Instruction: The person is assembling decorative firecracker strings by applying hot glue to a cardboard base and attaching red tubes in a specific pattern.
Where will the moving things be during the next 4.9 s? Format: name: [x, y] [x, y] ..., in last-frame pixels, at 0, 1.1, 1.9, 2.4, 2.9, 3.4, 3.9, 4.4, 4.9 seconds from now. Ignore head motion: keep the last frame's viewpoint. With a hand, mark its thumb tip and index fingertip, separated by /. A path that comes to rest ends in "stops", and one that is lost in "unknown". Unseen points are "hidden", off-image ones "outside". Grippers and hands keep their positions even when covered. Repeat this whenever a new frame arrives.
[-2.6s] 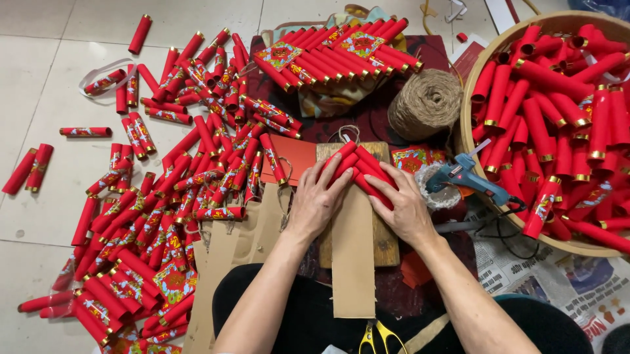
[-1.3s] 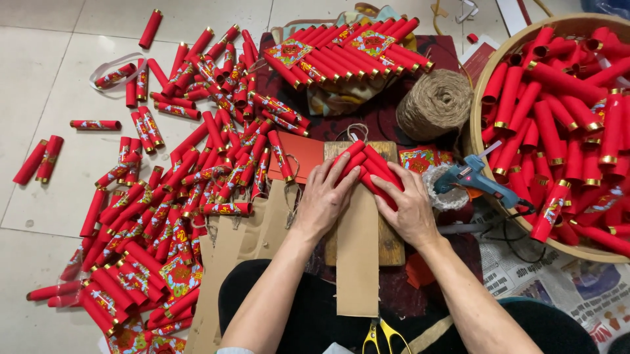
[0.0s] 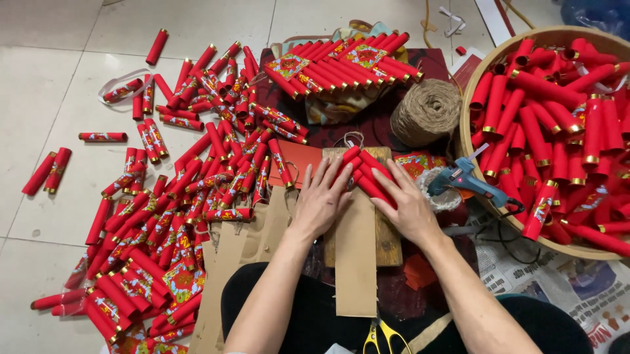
blue hot glue gun: [467, 181] [467, 181] [467, 181] [465, 177] [461, 186] [447, 193] [455, 186] [480, 178] [470, 180]
red paper tube with gold end: hidden hidden [387, 205] [372, 211] [368, 206] [369, 206] [370, 205] [341, 210] [342, 205]
left hand: [350, 195]/[351, 166] [344, 188]/[338, 162] [392, 222]/[393, 204] [368, 216]/[379, 200] [360, 207]/[370, 197] [365, 211]/[375, 209] [367, 213]/[376, 208] [342, 222]/[337, 207] [344, 216]/[339, 204]
right hand: [374, 200]/[373, 171] [500, 150]/[499, 143] [409, 233]/[412, 211] [471, 189]/[482, 181] [476, 211]/[469, 200] [454, 216]/[457, 213] [463, 208]/[463, 193] [487, 198]/[492, 180] [478, 199]/[482, 181]

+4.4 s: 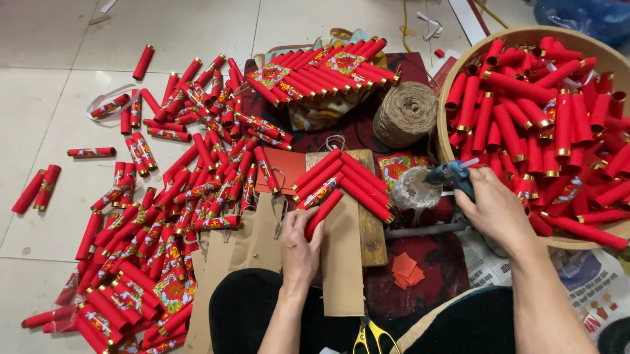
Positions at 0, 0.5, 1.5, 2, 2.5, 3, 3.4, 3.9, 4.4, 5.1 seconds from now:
blue hot glue gun: [453, 176] [445, 178] [432, 183] [430, 182] [439, 183] [439, 183] [439, 183] [434, 181] [416, 197] [426, 188]
red paper tube with gold end: [483, 122] [483, 122] [483, 122] [483, 122] [483, 122] [485, 124] [371, 233] [351, 230] [352, 225] [356, 226]
left hand: [322, 224]/[317, 210] [325, 219]/[320, 207] [329, 207]/[326, 193] [330, 201]/[327, 191] [333, 207]/[331, 189] [336, 205]/[334, 187] [345, 211]/[374, 223] [353, 224]/[354, 213] [357, 225]/[356, 211] [360, 227]/[359, 211]
right hand: [460, 195]/[464, 177] [452, 196]/[456, 179] [441, 198]/[446, 177] [440, 197]/[444, 176] [472, 160]/[478, 157] [487, 150]/[498, 142] [412, 211]/[395, 204] [444, 196]/[449, 181] [426, 215]/[427, 213] [434, 210]/[448, 200]

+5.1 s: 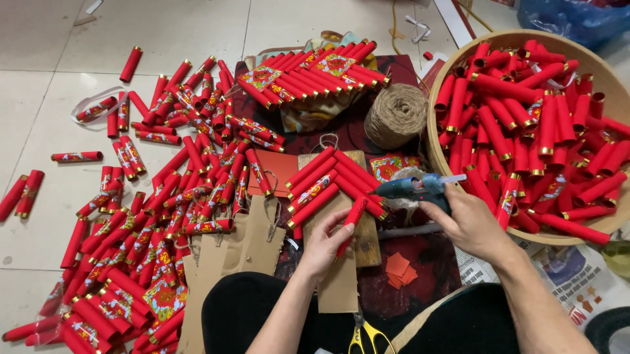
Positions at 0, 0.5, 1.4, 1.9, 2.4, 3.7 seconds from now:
blue hot glue gun: [417, 188] [426, 179] [430, 182] stops
red paper tube with gold end: [349, 226] [350, 224] [359, 208] [356, 205] stops
left hand: [353, 227]/[352, 211] [345, 220]/[354, 208] [324, 205]/[326, 181] [325, 202]/[330, 186] [316, 222]/[331, 187] [301, 209]/[329, 199]
right hand: [426, 209]/[439, 199] [422, 197]/[428, 174] [373, 225]/[365, 207] [360, 217]/[354, 198] [356, 218]/[348, 194] [357, 219]/[347, 196]

